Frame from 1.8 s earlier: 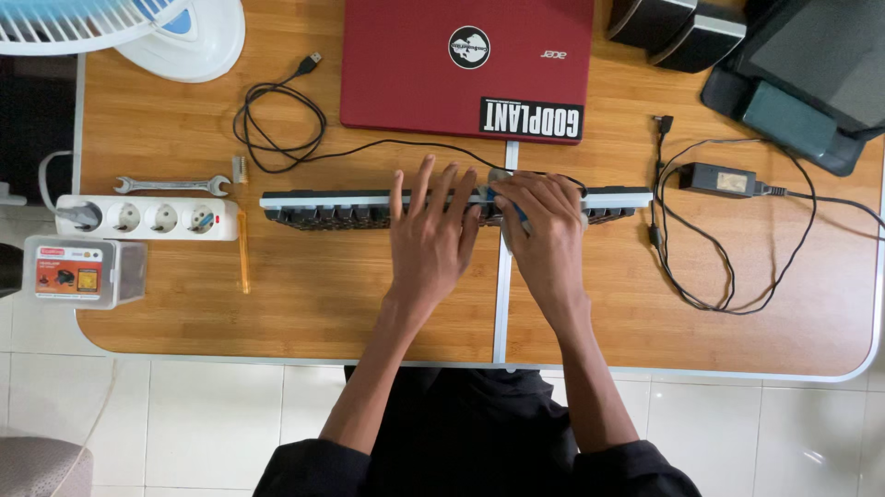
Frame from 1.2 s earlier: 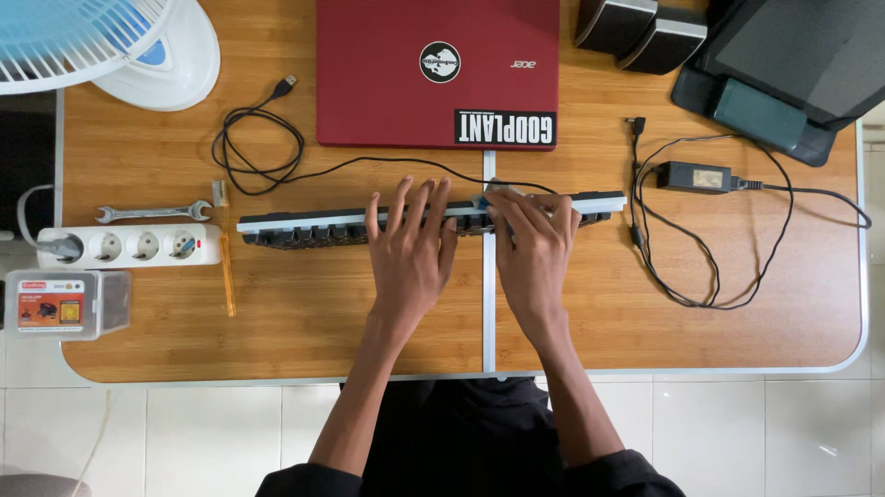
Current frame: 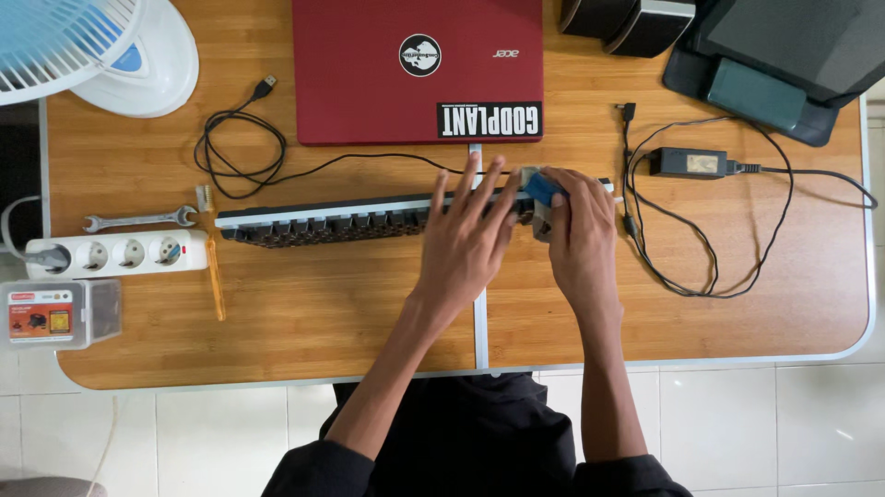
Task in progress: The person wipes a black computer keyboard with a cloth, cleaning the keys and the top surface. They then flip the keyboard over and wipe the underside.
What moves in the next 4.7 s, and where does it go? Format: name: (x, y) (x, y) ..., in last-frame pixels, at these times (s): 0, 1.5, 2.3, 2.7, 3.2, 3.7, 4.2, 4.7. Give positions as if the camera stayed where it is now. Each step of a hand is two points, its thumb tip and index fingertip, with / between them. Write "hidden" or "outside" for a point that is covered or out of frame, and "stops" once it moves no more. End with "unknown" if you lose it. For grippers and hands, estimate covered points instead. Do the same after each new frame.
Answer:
gray and blue printed cloth: (550, 200) (593, 204) (587, 196) (587, 200) (586, 201) (585, 195) (582, 191) (576, 200)
right hand: (561, 197)/(550, 175) (599, 182)/(591, 174) (580, 196)/(574, 183) (598, 187)/(592, 178) (595, 184)/(587, 176) (587, 191)/(577, 178) (577, 187)/(571, 173) (606, 177)/(591, 163)

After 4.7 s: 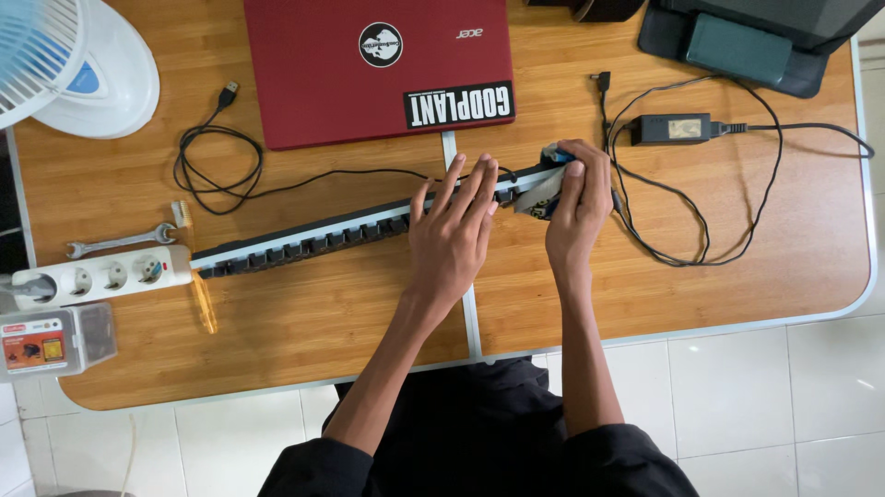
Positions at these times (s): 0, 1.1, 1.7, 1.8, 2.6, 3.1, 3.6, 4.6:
gray and blue printed cloth: (552, 185) (569, 165) (562, 171) (552, 169) (564, 180) (542, 181) (564, 183) (548, 196)
left hand: (492, 204)/(494, 165) (491, 207)/(494, 168) (492, 206)/(493, 167) (493, 208)/(494, 170) (492, 212)/(491, 177) (470, 218)/(464, 182) (530, 202)/(544, 165) (541, 194)/(553, 161)
right hand: (580, 159)/(565, 145) (561, 163)/(552, 152) (543, 164)/(535, 164) (530, 170)/(523, 167) (559, 174)/(550, 164) (526, 177)/(520, 168) (577, 169)/(579, 157) (568, 188)/(564, 173)

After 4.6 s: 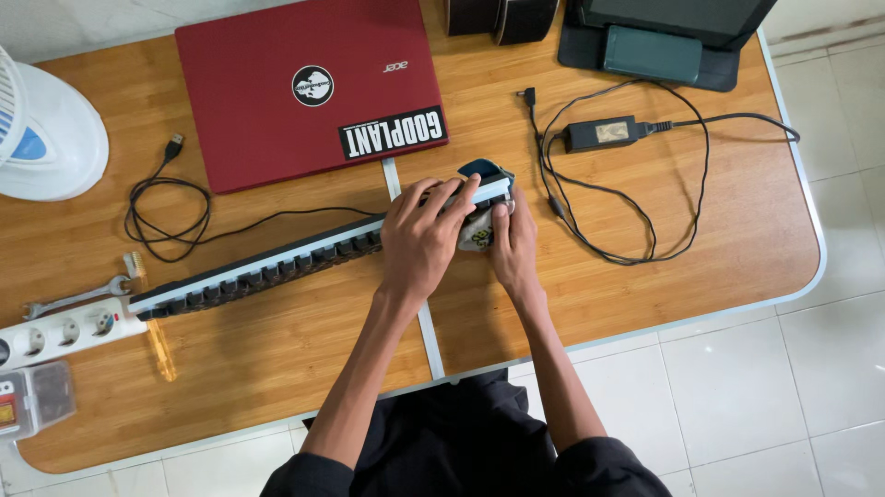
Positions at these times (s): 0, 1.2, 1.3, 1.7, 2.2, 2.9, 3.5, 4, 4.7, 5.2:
black computer keyboard with cable: (326, 251) (326, 255) (326, 255) (324, 254) (327, 250) (322, 263) (340, 277) (335, 257) (299, 269) (296, 268)
gray and blue printed cloth: (485, 211) (501, 203) (500, 208) (500, 221) (501, 219) (498, 194) (464, 207) (380, 230) (367, 241) (377, 242)
left hand: (472, 209)/(475, 177) (471, 209)/(476, 180) (469, 208)/(476, 180) (472, 208)/(478, 181) (471, 206)/(477, 178) (459, 212)/(457, 189) (372, 250)/(363, 247) (365, 230)/(355, 247) (379, 271)/(360, 199) (367, 267)/(373, 235)
right hand: (502, 201)/(498, 188) (516, 206)/(526, 182) (514, 211)/(517, 190) (511, 215)/(511, 195) (509, 214)/(509, 195) (484, 202)/(476, 182) (460, 213)/(450, 196) (374, 235)/(363, 212) (369, 226)/(359, 180) (382, 208)/(362, 167)

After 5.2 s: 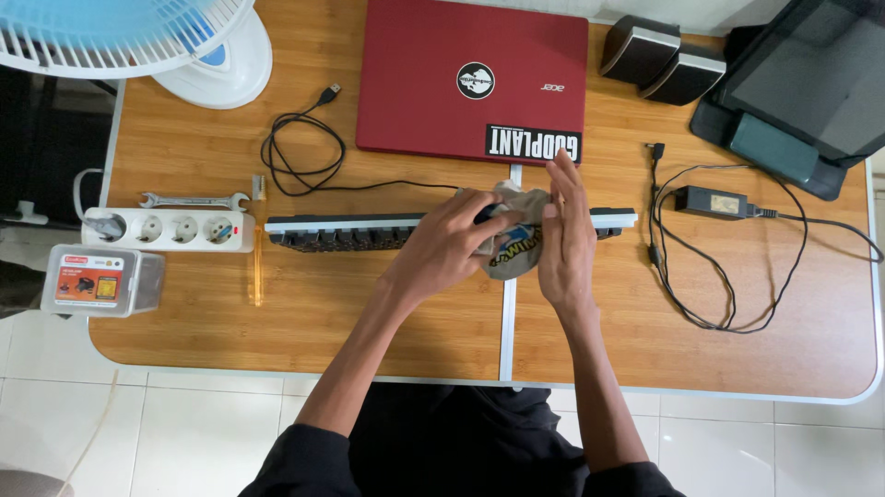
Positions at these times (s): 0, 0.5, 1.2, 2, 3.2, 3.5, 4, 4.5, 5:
black computer keyboard with cable: (451, 229) (454, 232) (504, 227) (532, 220) (510, 224) (511, 225) (508, 223) stops
gray and blue printed cloth: (513, 232) (434, 234) (375, 231) (397, 208) (371, 202) (374, 206) (375, 171) (370, 184) (365, 196)
left hand: (491, 251)/(517, 225) (421, 236)/(434, 210) (386, 230)/(382, 214) (401, 217)/(392, 199) (361, 206)/(367, 183) (377, 230)/(360, 201) (374, 221)/(357, 183) (373, 227)/(361, 188) (367, 232)/(360, 200)
right hand: (557, 203)/(553, 161) (487, 222)/(488, 199) (524, 202)/(527, 216) (440, 198)/(447, 200) (417, 198)/(425, 205) (422, 193)/(430, 201) (419, 192)/(427, 199) (425, 191)/(435, 204) (421, 184)/(429, 193)

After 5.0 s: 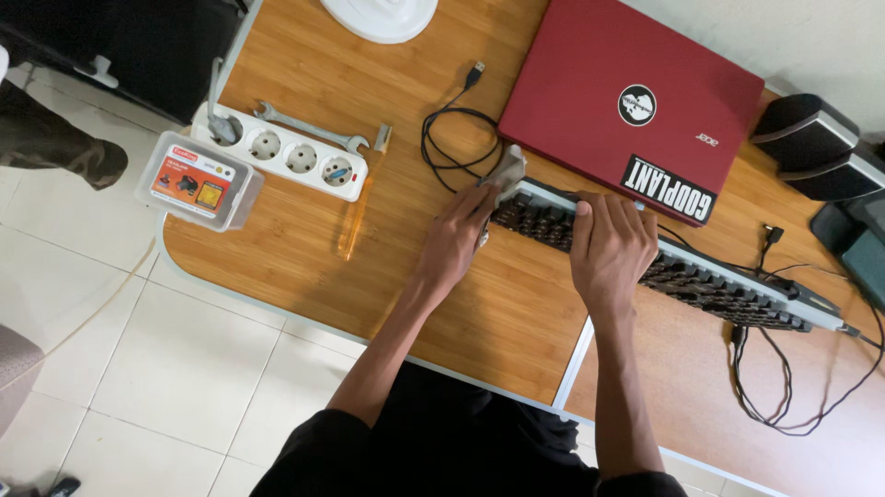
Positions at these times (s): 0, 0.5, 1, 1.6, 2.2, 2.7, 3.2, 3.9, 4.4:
black computer keyboard with cable: (665, 266) (664, 269) (668, 275) (666, 292) (649, 281) (638, 280) stops
gray and blue printed cloth: (501, 182) (499, 187) (531, 161) (549, 223) (538, 234) (524, 234) (563, 260) (642, 274) (591, 244)
left hand: (483, 217)/(496, 185) (460, 242)/(488, 199) (500, 210)/(513, 175) (508, 239)/(541, 202) (507, 243)/(528, 220) (495, 254)/(518, 231) (565, 277)/(579, 234) (566, 229)/(571, 215) (563, 219)/(568, 208)
right hand: (593, 200)/(584, 208) (589, 205)/(579, 213) (587, 211)/(577, 218) (549, 251)/(570, 249) (529, 283)/(551, 265) (519, 288)/(542, 273) (528, 305)/(581, 251) (629, 299)/(644, 259) (590, 268)/(592, 227)

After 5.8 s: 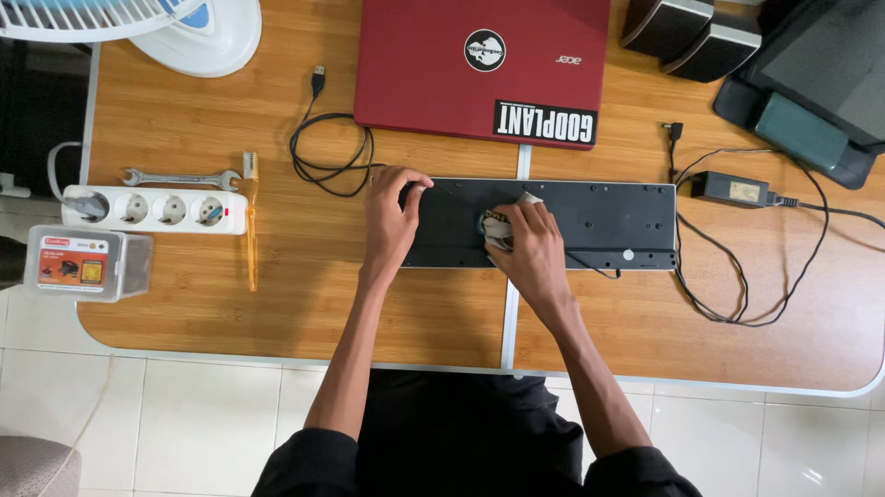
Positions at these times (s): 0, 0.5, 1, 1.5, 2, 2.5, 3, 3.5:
black computer keyboard with cable: (524, 224) (517, 225) (516, 221) (516, 221) (516, 225) (518, 223) (519, 225) (500, 226)
gray and blue printed cloth: (510, 225) (540, 232) (511, 223) (482, 237) (489, 229) (558, 217) (542, 222) (521, 221)
left hand: (424, 184)/(426, 184) (419, 194)/(426, 183) (411, 248)/(411, 243) (407, 291)/(398, 288) (440, 227)/(438, 200) (464, 221)/(464, 185) (467, 289)/(475, 193) (446, 280)/(452, 203)
right hand: (490, 246)/(500, 212) (531, 233)/(538, 211) (500, 235)/(500, 207) (472, 248)/(471, 219) (471, 247)/(473, 215) (544, 222)/(557, 194) (519, 230)/(533, 198) (499, 231)/(511, 199)

